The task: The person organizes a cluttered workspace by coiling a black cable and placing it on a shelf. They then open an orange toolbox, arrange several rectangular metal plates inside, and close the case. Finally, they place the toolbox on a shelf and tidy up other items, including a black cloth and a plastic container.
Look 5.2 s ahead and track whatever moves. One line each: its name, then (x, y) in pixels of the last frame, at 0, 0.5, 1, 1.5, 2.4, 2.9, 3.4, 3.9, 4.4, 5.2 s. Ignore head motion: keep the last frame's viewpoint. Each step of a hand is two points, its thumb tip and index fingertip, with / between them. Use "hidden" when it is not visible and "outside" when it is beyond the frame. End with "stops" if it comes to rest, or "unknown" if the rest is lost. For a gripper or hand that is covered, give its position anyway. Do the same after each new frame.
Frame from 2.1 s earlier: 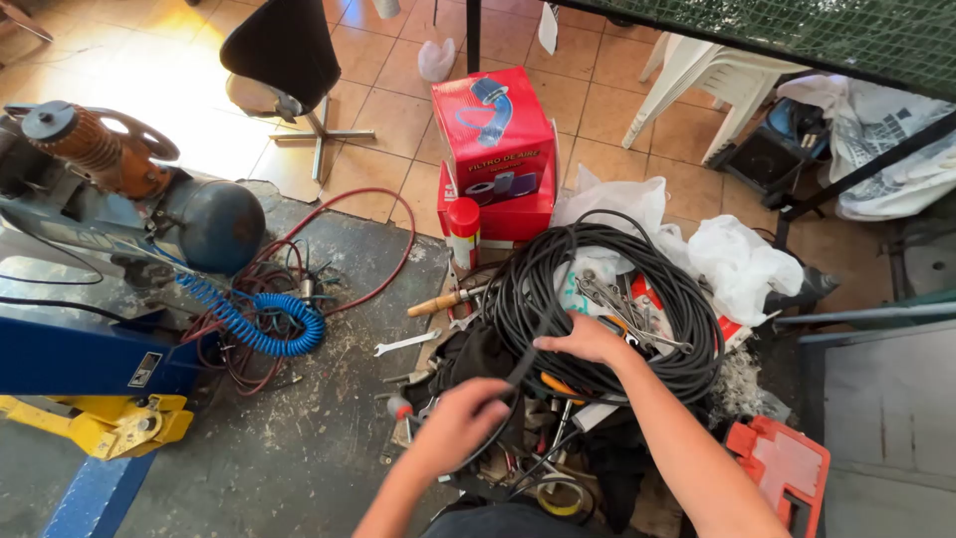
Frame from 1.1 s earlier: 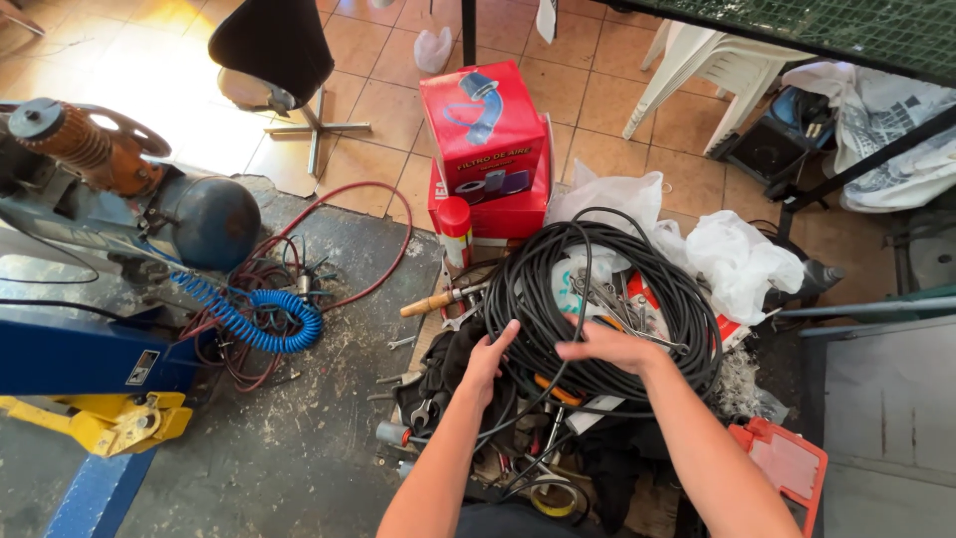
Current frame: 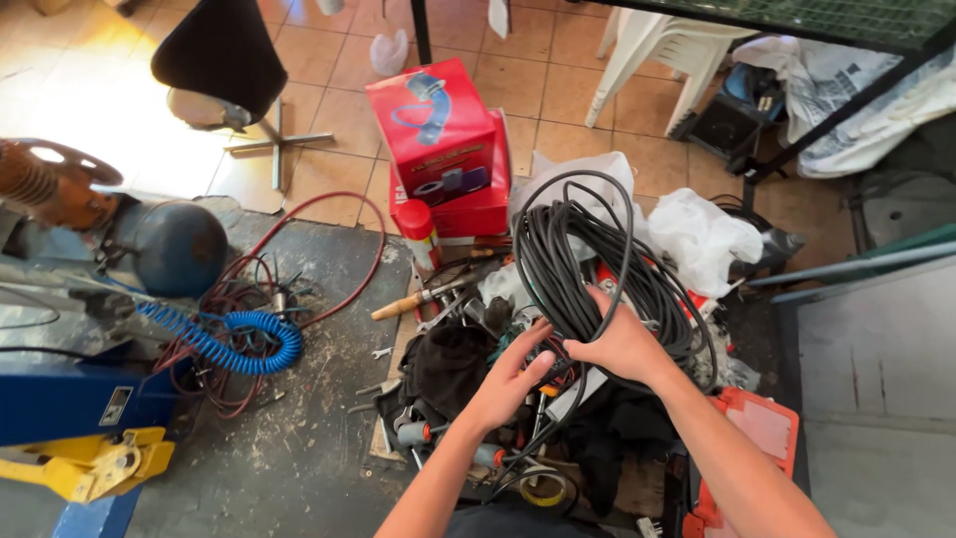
coiled black cable: (600, 279) (637, 269) (754, 292) (835, 366) outside (394, 420) outside outside outside outside
left hand: (554, 358)/(554, 329) (505, 338)/(468, 302) (506, 336)/(484, 304) (609, 400)/(550, 290) outside unknown
right hand: (552, 347)/(573, 290) (632, 353)/(643, 293) (781, 393)/(794, 352) outside/(908, 447) outside outside outside outside outside outside

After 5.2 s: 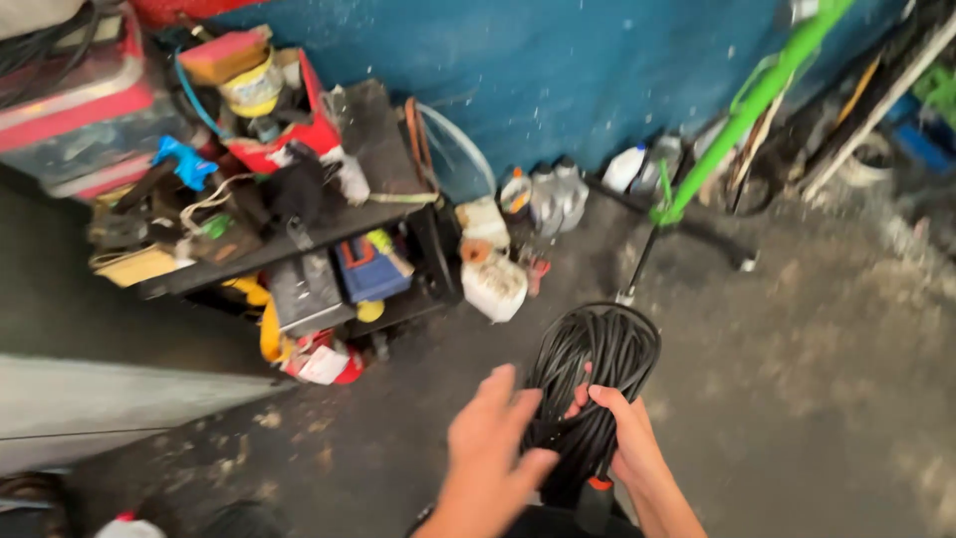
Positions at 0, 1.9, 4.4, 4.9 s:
right hand: (591, 392)/(583, 372) (430, 107)/(432, 114) unknown

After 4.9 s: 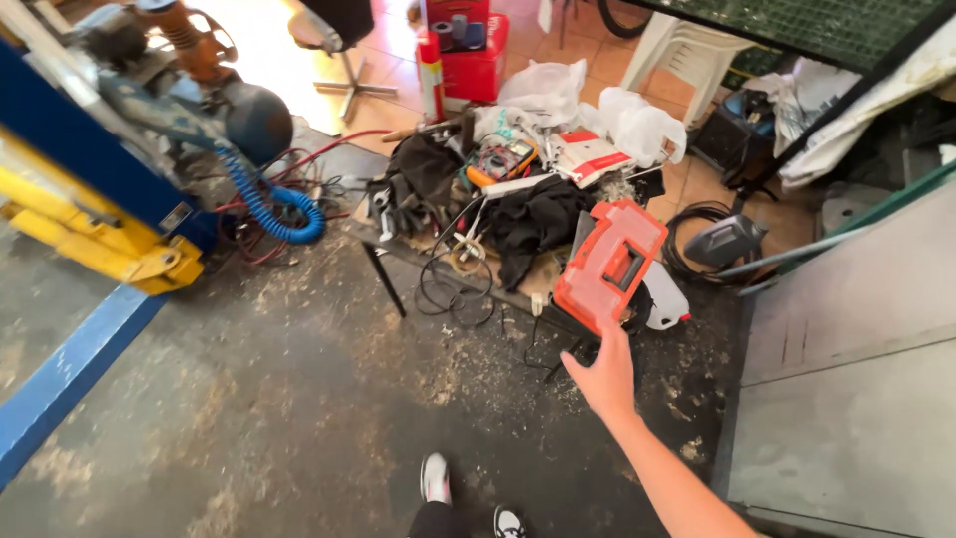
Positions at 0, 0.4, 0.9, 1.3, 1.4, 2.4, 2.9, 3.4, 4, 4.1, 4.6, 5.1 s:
black toolbox with orange lid: (606, 269) (615, 257) (614, 243) (629, 240) (627, 236) (647, 205) (661, 199) (652, 219) (643, 245) (639, 244) (636, 234) (668, 128)
stack of gray and brown sandpaper sheets: hidden hidden (588, 243) (616, 231) (618, 227) (630, 227) (608, 252) (632, 240) (636, 234) (638, 236) stops
right hand: (564, 351)/(598, 316) (564, 299)/(599, 263) (583, 293)/(624, 264) (605, 293)/(649, 265) (599, 298)/(645, 262) (616, 266)/(670, 266) (654, 266)/(706, 279) (671, 286)/(708, 301) (661, 306)/(680, 326) (658, 303)/(672, 325) (647, 294)/(667, 320) (635, 258)/(648, 252)

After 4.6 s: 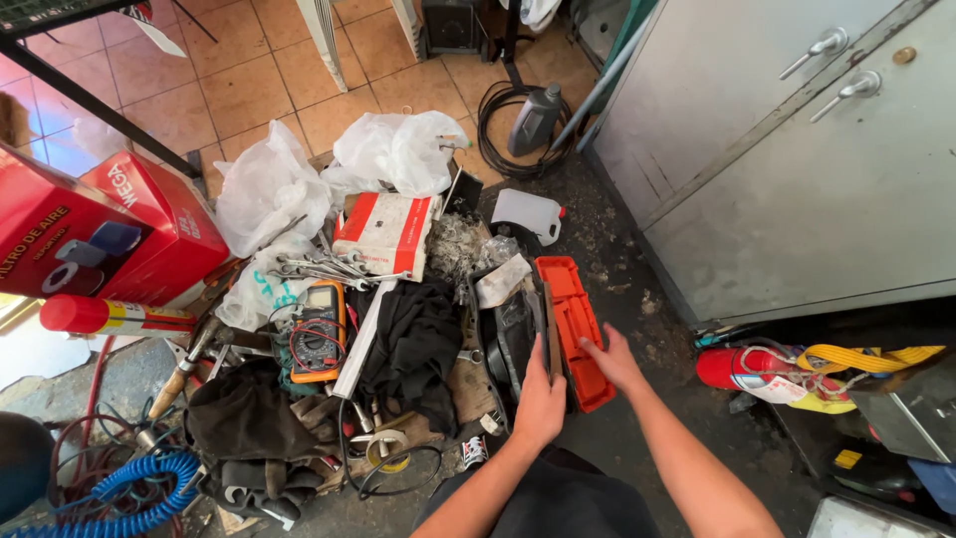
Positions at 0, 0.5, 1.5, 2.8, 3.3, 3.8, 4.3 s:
black toolbox with orange lid: (544, 338) (532, 321) stops
stack of gray and brown sandpaper sheets: (545, 332) (546, 329) (558, 347) (604, 364) (597, 362) stops
small white sandpaper scrap: (502, 281) (502, 281) (512, 270) (608, 347) (599, 343) (604, 344) (595, 344)
left hand: (554, 375)/(536, 337) (567, 395)/(549, 344) (513, 295)/(493, 268) (522, 360)/(496, 338) (561, 373)/(526, 320) (548, 359)/(520, 325) (527, 360)/(503, 330)
right hand: (580, 334)/(606, 323) (559, 351)/(558, 322) (573, 364)/(577, 313) (614, 351)/(619, 352) (604, 346)/(620, 336) (609, 347)/(618, 338) (602, 351)/(614, 333)

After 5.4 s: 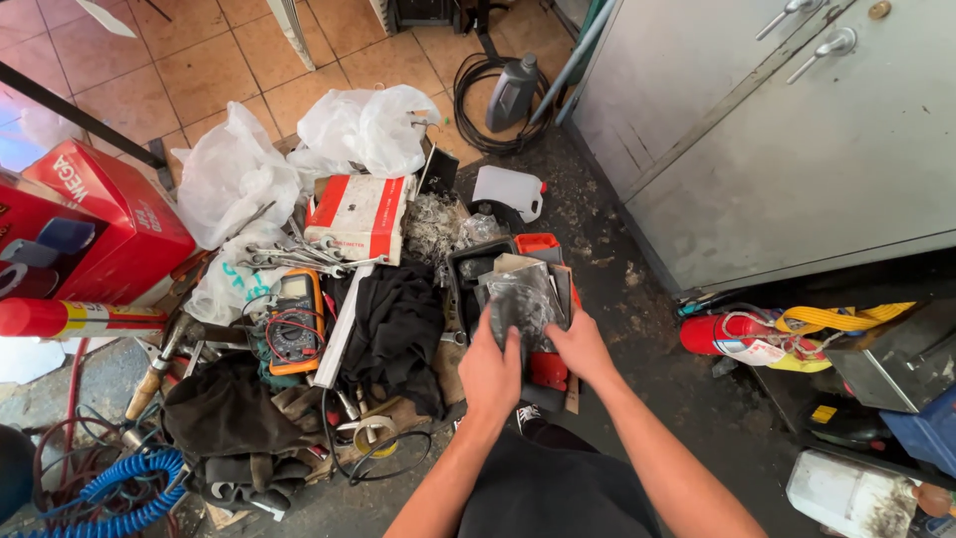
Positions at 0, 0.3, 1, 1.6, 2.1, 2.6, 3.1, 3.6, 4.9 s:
stack of gray and brown sandpaper sheets: (538, 321) (527, 307) (559, 342) (588, 350) (595, 358) (573, 349) (575, 351) (586, 355) (584, 351)
dark gray sandpaper sheet: hidden hidden (495, 304) (499, 312) (498, 301) (522, 318) hidden hidden hidden
round black rubber cap: hidden hidden hidden hidden hidden hidden (485, 347) hidden (435, 348)
left hand: (515, 331)/(493, 302) (543, 319)/(508, 282) (555, 350)/(510, 298) (502, 325)/(474, 314) (488, 304)/(469, 287) (520, 333)/(512, 310) (575, 354)/(546, 314) (525, 321)/(527, 316) (423, 368)/(439, 364)
right hand: (547, 328)/(548, 311) (533, 328)/(531, 322) (559, 342)/(564, 323) (586, 343)/(591, 333) (596, 352)/(603, 339) (575, 350)/(581, 328) (569, 364)/(579, 338) (589, 338)/(591, 334) (585, 339)/(591, 333)

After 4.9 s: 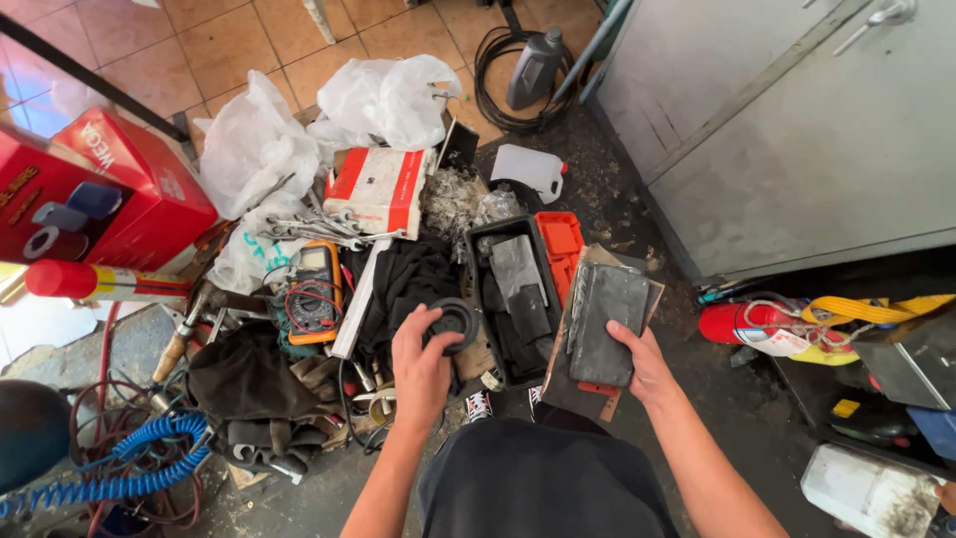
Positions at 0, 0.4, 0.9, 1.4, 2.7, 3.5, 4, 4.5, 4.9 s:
stack of gray and brown sandpaper sheets: (603, 332) (597, 329) (603, 337) (617, 340) (567, 323) (540, 309) (594, 321) (626, 339) (623, 342)
light gray sandpaper piece: (514, 266) (514, 266) (514, 266) (520, 271) hidden (524, 283) (586, 303) (622, 323) (621, 326)
round black rubber cap: (453, 323) (458, 354) stops
left hand: (441, 343)/(457, 339) (458, 363)/(453, 341) (487, 318)/(487, 309) (536, 303)/(506, 290) (530, 332)/(535, 313) (542, 302)/(530, 282) (477, 282)/(479, 273) (535, 308)/(507, 273) (516, 307)/(509, 292)
right hand: (605, 319)/(611, 314) (600, 317)/(606, 311) (604, 325)/(614, 317) (616, 333)/(624, 322) (574, 321)/(577, 302) (551, 295)/(559, 273) (595, 312)/(601, 297) (635, 330)/(642, 321) (631, 333)/(639, 325)

